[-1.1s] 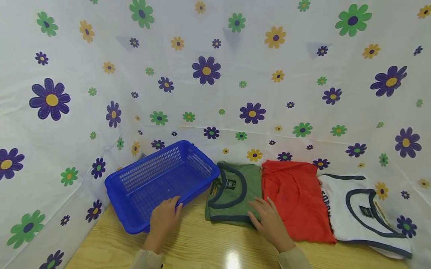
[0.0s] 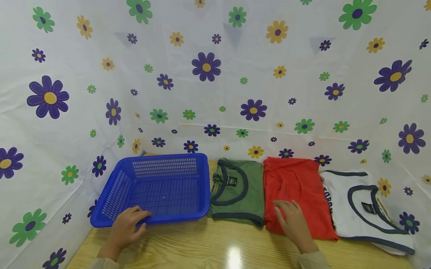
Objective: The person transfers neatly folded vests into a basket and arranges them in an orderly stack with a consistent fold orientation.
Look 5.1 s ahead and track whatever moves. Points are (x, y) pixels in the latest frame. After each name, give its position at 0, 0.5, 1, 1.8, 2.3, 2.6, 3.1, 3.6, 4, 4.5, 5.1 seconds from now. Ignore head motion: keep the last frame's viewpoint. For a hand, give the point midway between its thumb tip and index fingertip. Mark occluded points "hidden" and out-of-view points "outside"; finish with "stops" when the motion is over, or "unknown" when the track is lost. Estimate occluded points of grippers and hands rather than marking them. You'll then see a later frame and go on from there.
left hand: (147, 214) (150, 209) (202, 194) (238, 219) (232, 216) (233, 212) (229, 209) (228, 216) (238, 216) (228, 209) (224, 208)
right hand: (263, 201) (266, 200) (268, 197) (241, 163) (230, 162) (229, 164) (229, 164) (229, 162) (229, 162) (229, 162) (236, 163)

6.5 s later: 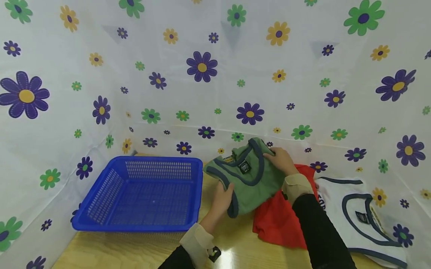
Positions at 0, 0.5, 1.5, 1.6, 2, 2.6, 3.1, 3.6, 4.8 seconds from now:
green vest with dark trim: (247, 177) (229, 169) (174, 174) (168, 175) (155, 183) (148, 192) (148, 197) (148, 198) (151, 199)
left hand: (222, 177) (195, 165) (138, 163) (134, 164) (124, 168) (122, 176) (124, 180) (123, 184) (122, 186)
right hand: (256, 155) (246, 150) (197, 157) (194, 158) (182, 169) (175, 179) (169, 185) (170, 190) (178, 194)

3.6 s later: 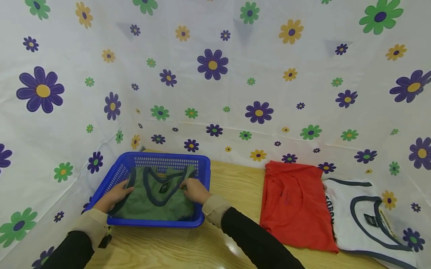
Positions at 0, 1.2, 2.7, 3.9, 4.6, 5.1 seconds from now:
green vest with dark trim: (156, 194) (159, 195) (165, 194) stops
left hand: (132, 179) (130, 181) (149, 179) (250, 214) (286, 235) (281, 235)
right hand: (178, 187) (186, 191) (181, 181) (258, 162) (281, 165) (277, 167)

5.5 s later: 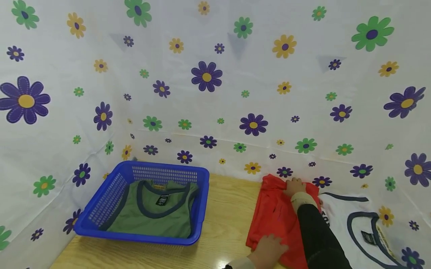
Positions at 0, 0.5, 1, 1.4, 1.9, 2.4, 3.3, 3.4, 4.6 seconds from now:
red folded vest: (284, 220) (280, 222) (275, 223) (276, 224) (275, 225) (275, 225) (268, 227) (269, 227) (273, 218)
left hand: (272, 249) (262, 245) (241, 232) (235, 229) (231, 226) (242, 232) (225, 214) (225, 214) (232, 198)
right hand: (274, 183) (276, 185) (280, 189) (279, 192) (279, 192) (278, 192) (283, 200) (283, 200) (291, 193)

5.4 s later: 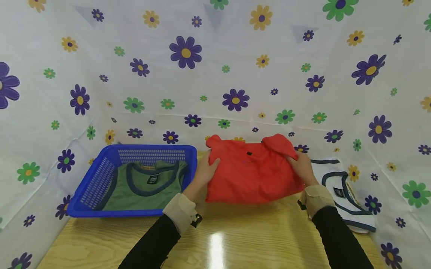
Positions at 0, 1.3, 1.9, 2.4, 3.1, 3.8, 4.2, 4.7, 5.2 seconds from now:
red folded vest: (254, 172) (164, 173) (139, 179) (137, 180) (137, 181) (139, 182) stops
left hand: (211, 153) (122, 153) unknown
right hand: (276, 154) (201, 149) (179, 153) (173, 155) (169, 161) (171, 166) (171, 166) (175, 164) (169, 168)

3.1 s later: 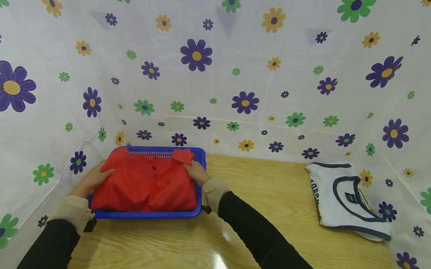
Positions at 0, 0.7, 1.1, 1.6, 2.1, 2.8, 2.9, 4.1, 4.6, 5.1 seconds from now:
left hand: (114, 162) (117, 163) (121, 170) (122, 169) (124, 171) (124, 170) (127, 169) (250, 166) (275, 193) (297, 204)
right hand: (178, 163) (179, 168) (180, 169) (184, 166) (178, 170) (177, 170) (177, 170) (308, 166) (336, 183) (338, 186)

